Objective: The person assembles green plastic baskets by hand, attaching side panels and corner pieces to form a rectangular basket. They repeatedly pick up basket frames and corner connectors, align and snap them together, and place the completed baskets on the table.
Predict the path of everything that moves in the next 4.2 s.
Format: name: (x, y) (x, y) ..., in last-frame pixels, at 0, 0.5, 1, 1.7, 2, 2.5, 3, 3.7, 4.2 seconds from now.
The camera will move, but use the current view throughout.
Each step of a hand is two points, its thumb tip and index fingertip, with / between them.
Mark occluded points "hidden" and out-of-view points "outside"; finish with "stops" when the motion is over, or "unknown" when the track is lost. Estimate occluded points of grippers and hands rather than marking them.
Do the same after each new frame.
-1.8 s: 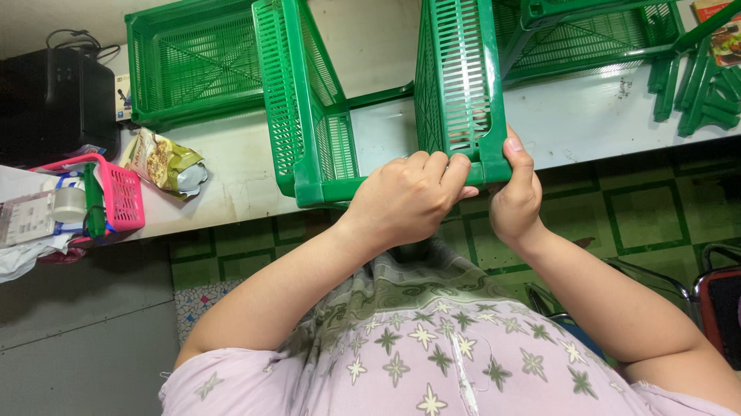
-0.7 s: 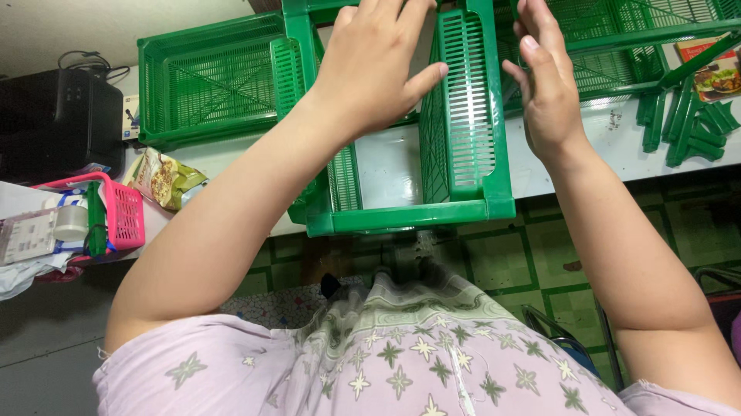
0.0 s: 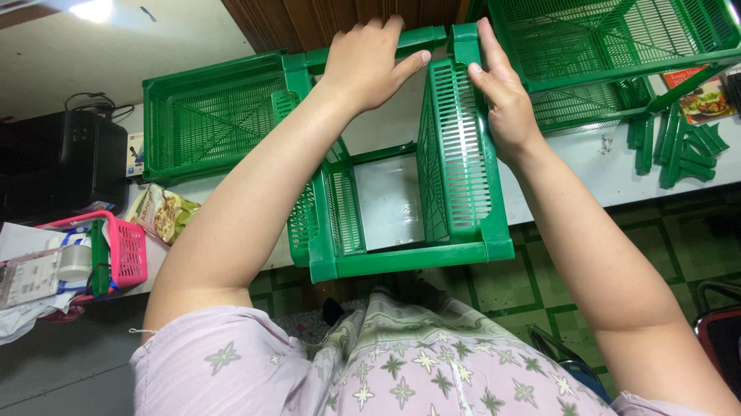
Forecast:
green two-tier plastic basket rack: (394, 162) (390, 199) (389, 248) (393, 254) (395, 255) (396, 254) (382, 243) (365, 231) (363, 216)
left hand: (424, 58)/(394, 30) (426, 79)/(397, 70) (426, 132)/(397, 119) (435, 131)/(405, 122) (433, 131)/(404, 124) (430, 129)/(404, 118) (405, 115)/(379, 105) (328, 103)/(321, 99) (266, 119)/(272, 122)
right hand: (475, 68)/(480, 21) (471, 118)/(483, 50) (474, 168)/(484, 95) (479, 207)/(472, 100) (477, 205)/(465, 100) (468, 189)/(467, 96) (477, 196)/(460, 161) (393, 208)/(387, 161) (335, 225)/(328, 175)

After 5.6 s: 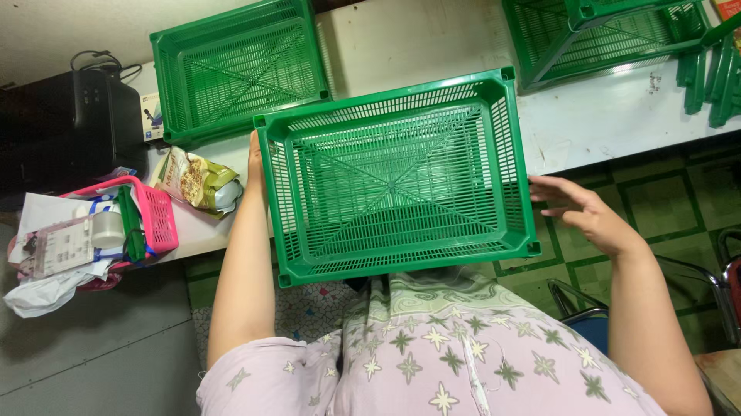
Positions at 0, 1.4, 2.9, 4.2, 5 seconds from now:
green two-tier plastic basket rack: (394, 185) (376, 171) (407, 143) (468, 127) (454, 151)
left hand: (256, 133)/(271, 133) (502, 247)/(512, 208) (504, 168)/(499, 118) (384, 225)/(371, 188) (386, 218)/(362, 181)
right hand: (561, 222)/(532, 179) (494, 250)/(486, 231) (513, 169)/(510, 143) (438, 234)/(425, 200) (435, 264)/(464, 237)

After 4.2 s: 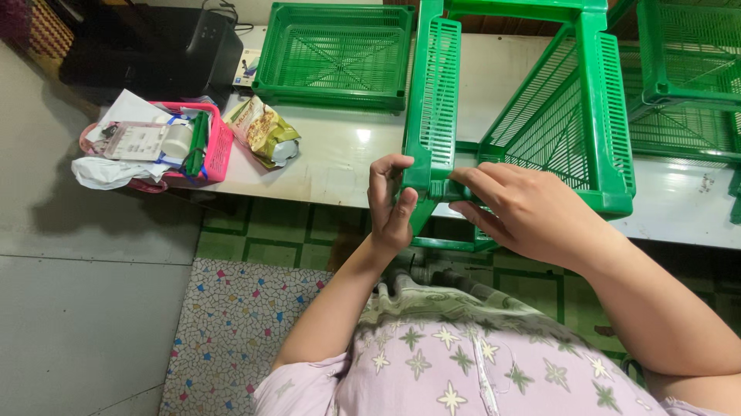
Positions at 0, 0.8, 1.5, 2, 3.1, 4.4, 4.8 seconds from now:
green two-tier plastic basket rack: (515, 121) (495, 141) (494, 148) (497, 150) (504, 138) (519, 168) (517, 206)
left hand: (411, 190)/(408, 157) (415, 184)/(401, 150) (418, 173)/(392, 121) (429, 187)/(402, 124) (421, 164)/(391, 109) (446, 86)/(445, 2) (443, 127)/(453, 32)
right hand: (459, 210)/(456, 176) (446, 239)/(478, 224) (434, 246)/(469, 231) (431, 251)/(463, 234) (460, 213)/(491, 181) (489, 55)/(484, 26) (495, 95)/(498, 67)

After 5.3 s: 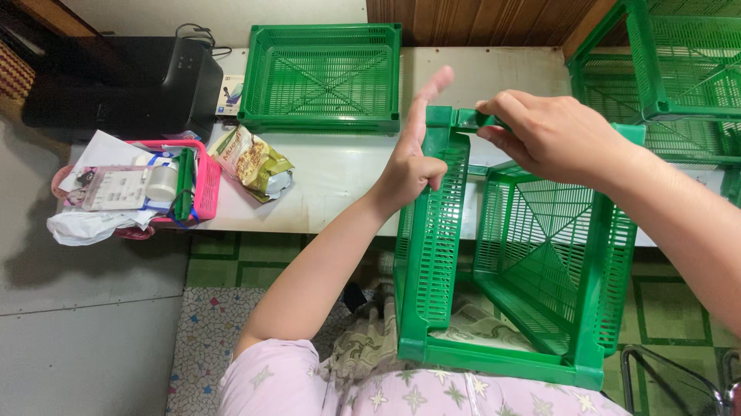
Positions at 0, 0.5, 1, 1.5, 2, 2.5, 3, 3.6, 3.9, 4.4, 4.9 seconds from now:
green two-tier plastic basket rack: (512, 245) (514, 248) (511, 238) (508, 200) (497, 172) (504, 171) (510, 173) (516, 177) (516, 174) (520, 187) (522, 192)
left hand: (438, 170)/(444, 68) (442, 172)/(463, 86) (435, 165)/(451, 84) (429, 143)/(413, 73) (413, 197)/(402, 112) (403, 184)/(406, 138) (421, 194)/(415, 140) (420, 194)/(410, 139) (431, 199)/(414, 140) (449, 195)/(416, 129) (446, 62)/(432, 40)
right hand: (484, 137)/(490, 109) (481, 140)/(488, 116) (474, 128)/(476, 105) (474, 89)/(471, 67) (471, 91)/(473, 50) (455, 292)/(479, 269) (457, 298)/(493, 278) (450, 296)/(487, 274) (452, 296)/(488, 273) (509, 184)/(528, 138) (485, 94)/(494, 56)

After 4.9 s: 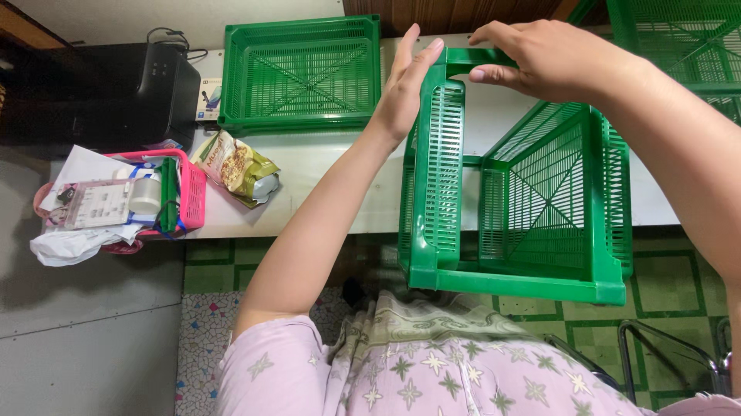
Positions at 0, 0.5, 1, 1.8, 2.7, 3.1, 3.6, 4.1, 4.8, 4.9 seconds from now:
green two-tier plastic basket rack: (518, 179) (514, 181) (520, 183) (528, 182) (440, 185) (443, 184) (462, 180) (475, 184) (490, 187) (490, 186)
left hand: (431, 49)/(415, 26) (438, 48)/(430, 28) (453, 70)/(427, 31) (369, 129)/(362, 118) (317, 165)/(325, 166) (323, 160)/(327, 158) (346, 161)/(346, 161) (335, 164)/(345, 166) (374, 192)/(381, 190) (377, 193)/(382, 193)
right hand: (473, 81)/(481, 39) (455, 74)/(500, 71) (458, 73)/(500, 76) (510, 56)/(552, 68) (581, 78)/(556, 91) (570, 100)/(553, 103) (579, 103)/(567, 103) (537, 108)/(548, 71) (364, 202)/(357, 181) (365, 202)/(360, 185)

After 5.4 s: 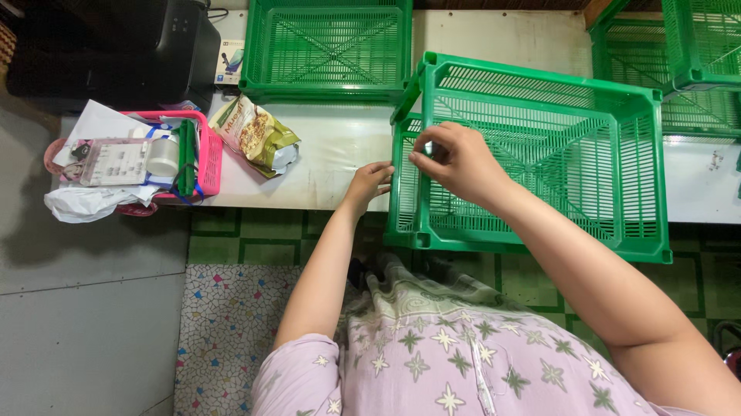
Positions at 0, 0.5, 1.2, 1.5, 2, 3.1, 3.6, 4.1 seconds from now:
green two-tier plastic basket rack: (527, 162) (512, 153) (507, 165) (520, 173) (534, 175) (523, 179) (526, 175) (523, 181)
left hand: (391, 168)/(395, 164) (394, 135)/(393, 125) (437, 139)/(418, 130) (445, 151)/(428, 144) (431, 56)/(419, 36) outside outside outside/(502, 27)
right hand: (413, 160)/(418, 151) (524, 125)/(530, 117) (602, 156)/(610, 153) (609, 156)/(639, 159) (533, 88)/(558, 43) (482, 75)/(513, 59) (475, 77)/(510, 61) (472, 87)/(503, 69)

